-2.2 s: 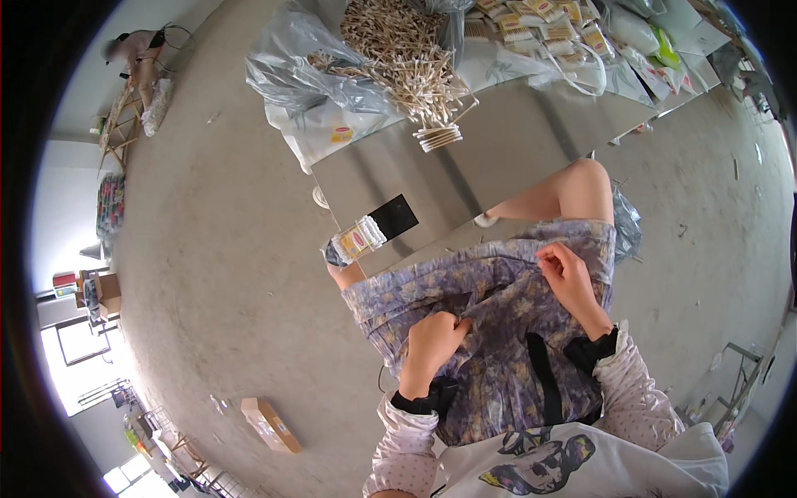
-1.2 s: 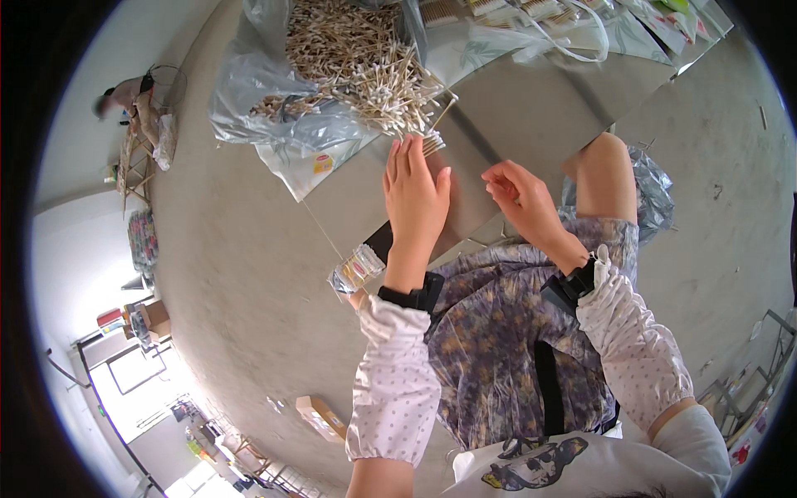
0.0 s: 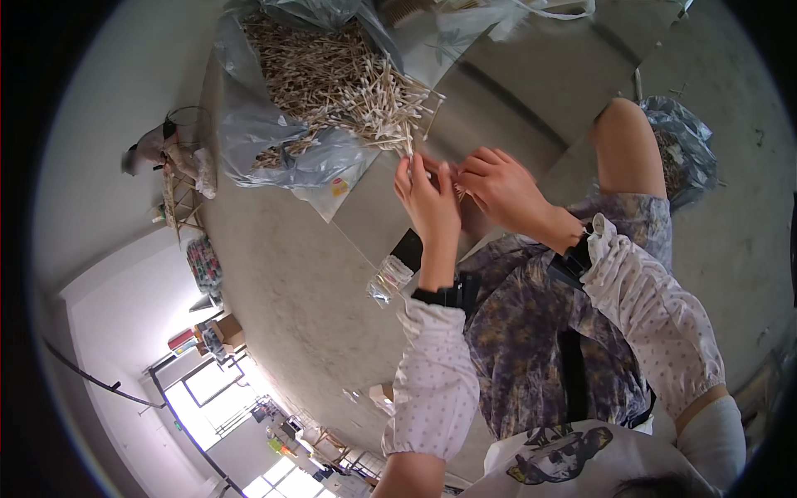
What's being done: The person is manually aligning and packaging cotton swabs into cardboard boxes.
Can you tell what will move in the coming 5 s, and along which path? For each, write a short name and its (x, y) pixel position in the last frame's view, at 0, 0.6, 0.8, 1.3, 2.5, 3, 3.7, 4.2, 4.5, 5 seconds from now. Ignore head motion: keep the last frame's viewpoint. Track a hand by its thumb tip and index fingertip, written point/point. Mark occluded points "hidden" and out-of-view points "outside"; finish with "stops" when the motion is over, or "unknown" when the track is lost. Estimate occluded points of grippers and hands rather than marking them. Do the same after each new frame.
small bunch of wooden cotton swabs: (458, 187) (442, 200) (449, 201) (448, 201) (448, 197) (447, 200) (457, 183) (463, 198) (460, 196) (455, 199)
single wooden cotton swab: hidden hidden hidden hidden (429, 205) (409, 185) hidden hidden hidden hidden
left hand: (446, 166)/(418, 153) (439, 204)/(400, 185) (459, 213)/(423, 178) (441, 218)/(419, 200) (438, 224)/(416, 205) (409, 206)/(407, 187) (502, 186)/(440, 168) (523, 208)/(455, 183) (507, 203)/(436, 177) (461, 218)/(423, 185)
right hand: (475, 195)/(467, 187) (466, 199)/(451, 184) (465, 197)/(444, 175) (468, 197)/(453, 185) (466, 192)/(451, 179) (469, 196)/(449, 187) (497, 160)/(472, 135) (498, 160)/(474, 140) (489, 168)/(467, 148) (485, 171)/(462, 152)

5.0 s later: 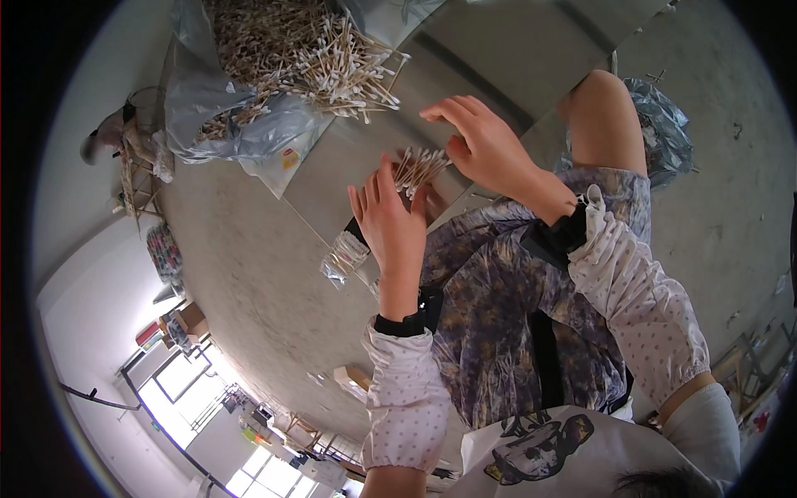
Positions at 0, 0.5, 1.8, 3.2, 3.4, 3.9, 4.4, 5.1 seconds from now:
small bunch of wooden cotton swabs: (420, 169) (426, 169) (411, 157) (416, 173) (416, 171) (430, 152) stops
left hand: (426, 190)/(385, 154) (468, 164)/(394, 156) (448, 162)/(376, 138) (364, 198)/(358, 165) (427, 177)/(361, 164) (484, 167)/(403, 141) unknown
right hand: (454, 139)/(430, 117) (459, 133)/(435, 114) (447, 125)/(435, 107) (432, 120)/(410, 113) (452, 101)/(435, 86) (469, 129)/(458, 142) (476, 117)/(467, 133) (468, 111)/(456, 123)

